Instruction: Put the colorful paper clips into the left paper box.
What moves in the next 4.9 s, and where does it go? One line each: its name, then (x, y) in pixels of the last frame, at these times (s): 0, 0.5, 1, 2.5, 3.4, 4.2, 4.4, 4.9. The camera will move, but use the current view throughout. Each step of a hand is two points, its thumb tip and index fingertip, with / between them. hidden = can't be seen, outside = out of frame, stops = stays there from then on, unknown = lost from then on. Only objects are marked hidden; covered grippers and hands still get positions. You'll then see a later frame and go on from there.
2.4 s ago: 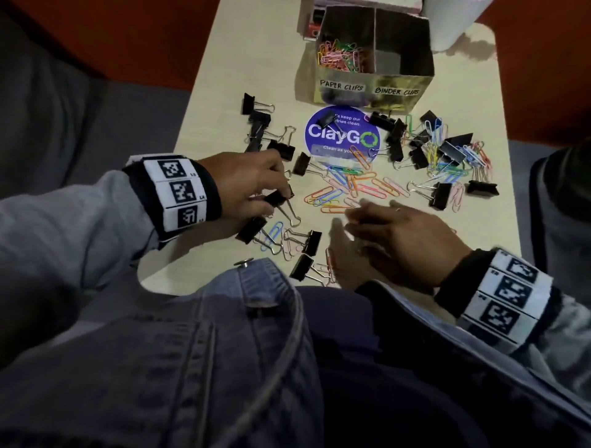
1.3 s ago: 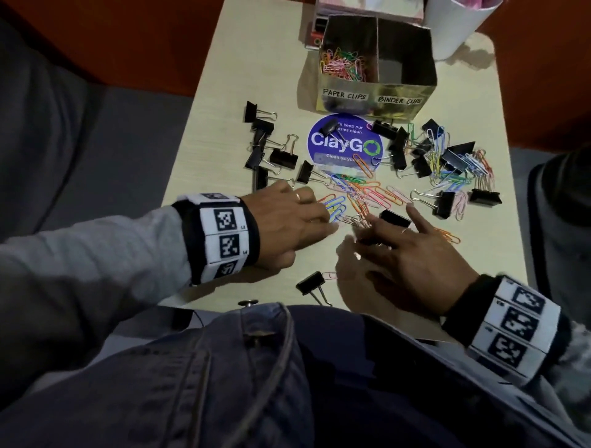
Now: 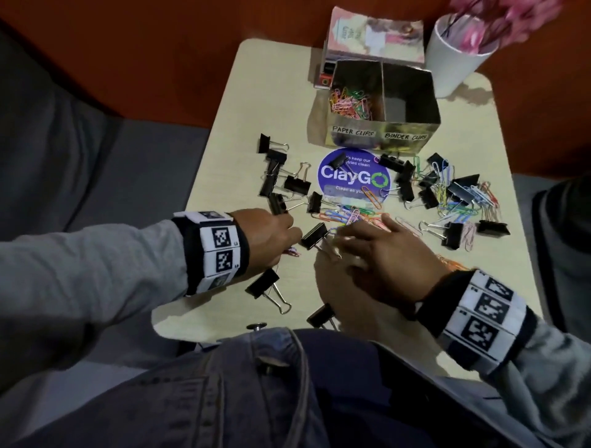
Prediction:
small bunch of colorful paper clips: (290, 250) (356, 94) (352, 103) stops
bunch of orange and pink paper clips: (358, 214) (348, 215) (333, 210) hidden (386, 235) (391, 230) (395, 228) (373, 215)
left hand: (282, 248)/(291, 239) (349, 98)/(346, 95) (348, 111)/(353, 101) (283, 285)/(294, 282) (355, 228)/(356, 230) (379, 237)/(379, 209) (382, 223)/(381, 207) (349, 237)/(358, 191)
right hand: (351, 268)/(339, 249) (342, 236)/(346, 202) (342, 206)/(342, 203) (320, 236)/(314, 228) (416, 259)/(407, 246) (478, 256)/(477, 246) (462, 275)/(471, 266) (395, 235)/(409, 218)

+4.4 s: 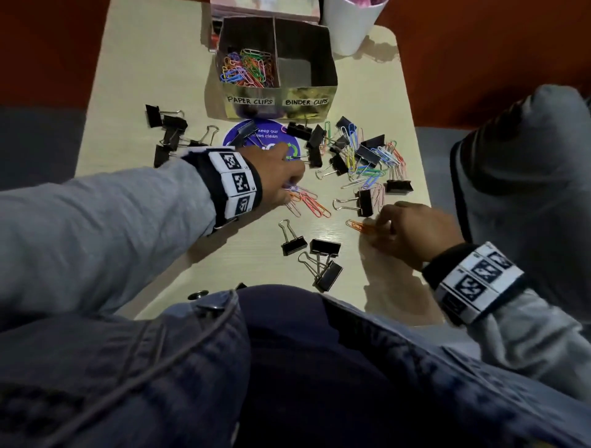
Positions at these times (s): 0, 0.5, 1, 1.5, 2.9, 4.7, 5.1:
bunch of orange and pink paper clips: (305, 200) (283, 191) (278, 194) (289, 189) (266, 179) hidden (268, 66)
left hand: (293, 197)/(292, 180) (260, 215)/(267, 166) (270, 200)/(272, 165) (273, 187)/(278, 169) (228, 219)/(219, 192) (208, 187)/(220, 176) (181, 173)/(196, 157)
right hand: (370, 237)/(379, 226) (306, 207)/(320, 187) (288, 204)/(311, 174) (293, 180)/(302, 191) (254, 193)/(267, 154) (254, 174)/(255, 166) (250, 68)/(253, 79)

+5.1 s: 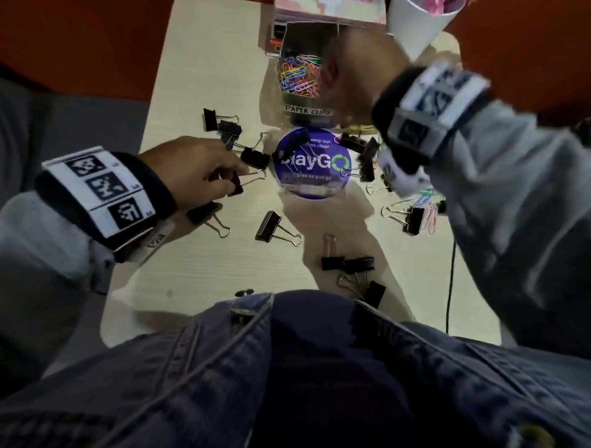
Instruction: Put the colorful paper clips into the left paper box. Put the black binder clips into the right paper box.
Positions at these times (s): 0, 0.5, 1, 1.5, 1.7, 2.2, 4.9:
bunch of orange and pink paper clips: (328, 74) (304, 78) stops
bunch of multicolored paper clips: (433, 177) (433, 177) (415, 185) (401, 177) (396, 174) (386, 168) (304, 68)
small black binder clip: (401, 139) (401, 139) (401, 139) (387, 142) (382, 143) (369, 146) (368, 150)
left hand: (238, 183)/(252, 167) (335, 177)/(353, 149) (310, 211)/(346, 188) (305, 154)/(308, 142) (306, 158)/(311, 149) (295, 151)/(305, 151) (298, 114)/(302, 108)

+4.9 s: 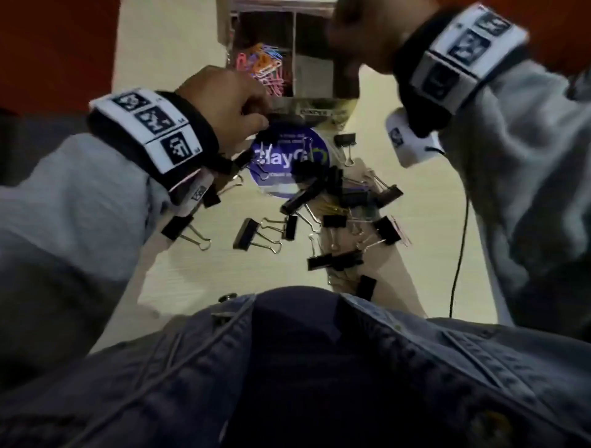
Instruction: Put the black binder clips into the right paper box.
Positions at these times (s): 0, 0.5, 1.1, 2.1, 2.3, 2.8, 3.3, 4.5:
bunch of blue and green paper clips: hidden (373, 213) (373, 213) (351, 199) (342, 201) (358, 188) (350, 177) (303, 184)
black binder clip: (388, 196) (389, 187) (389, 171) stops
black binder clip: hidden hidden hidden hidden hidden hidden (297, 177) (267, 171)
left hand: (266, 113)/(270, 105) (317, 200)/(329, 189) (349, 208)/(360, 199) (297, 196)/(300, 185) (306, 233)/(313, 191) (357, 178)/(336, 163) (295, 182)/(302, 157) (264, 156)/(274, 151)
right hand: (346, 56)/(349, 71) (385, 189)/(373, 179) (399, 212)/(410, 223) (336, 215)/(362, 184) (344, 196)/(356, 177) (350, 212)/(370, 189) (351, 179)/(345, 151) (311, 187)/(280, 163)

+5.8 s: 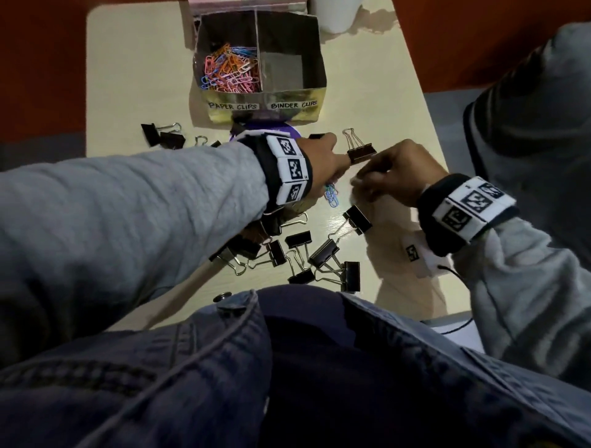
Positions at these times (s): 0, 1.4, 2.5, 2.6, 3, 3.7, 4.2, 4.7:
bunch of blue and green paper clips: (331, 192) hidden (243, 71) stops
left hand: (319, 187)/(331, 173) (253, 62)/(267, 58) (292, 165)/(288, 158) (290, 163)/(288, 159) (247, 136)/(258, 121) (176, 224)/(161, 194) (189, 200)/(181, 175) (277, 171)/(270, 163)
right hand: (353, 181)/(356, 182) (309, 183)/(314, 165) (294, 174)/(304, 158) (299, 175)/(306, 158) (298, 176)/(307, 163) (292, 180)/(307, 173) (299, 175)/(307, 168) (292, 182)/(300, 174)

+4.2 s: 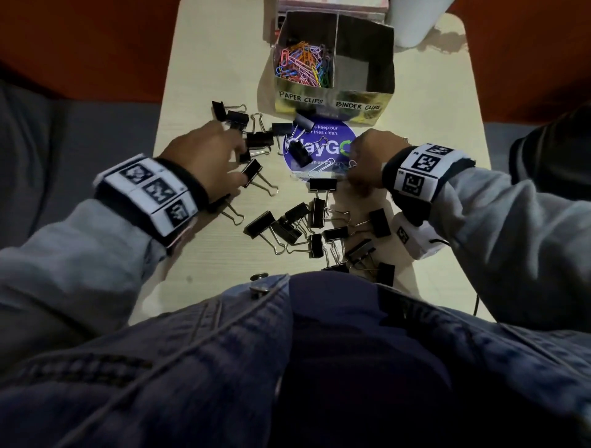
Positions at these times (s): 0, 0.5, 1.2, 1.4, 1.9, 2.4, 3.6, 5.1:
large black binder clip: (218, 203) (218, 203) (218, 203) (218, 203) (218, 203) (232, 197) (328, 74) hidden
left hand: (246, 176)/(243, 152) (328, 165)/(323, 157) (337, 165)/(324, 157) (331, 125)/(338, 125) (273, 59)/(274, 43) (236, 216)/(262, 156) (335, 94)/(340, 80) (292, 167)/(293, 146)
right hand: (349, 173)/(357, 168) (341, 178)/(353, 171) (362, 166)/(373, 162) (363, 161)/(372, 162) (325, 26)/(319, 25) (411, 121)/(414, 104) (359, 172)/(349, 159) (378, 166)/(367, 135)

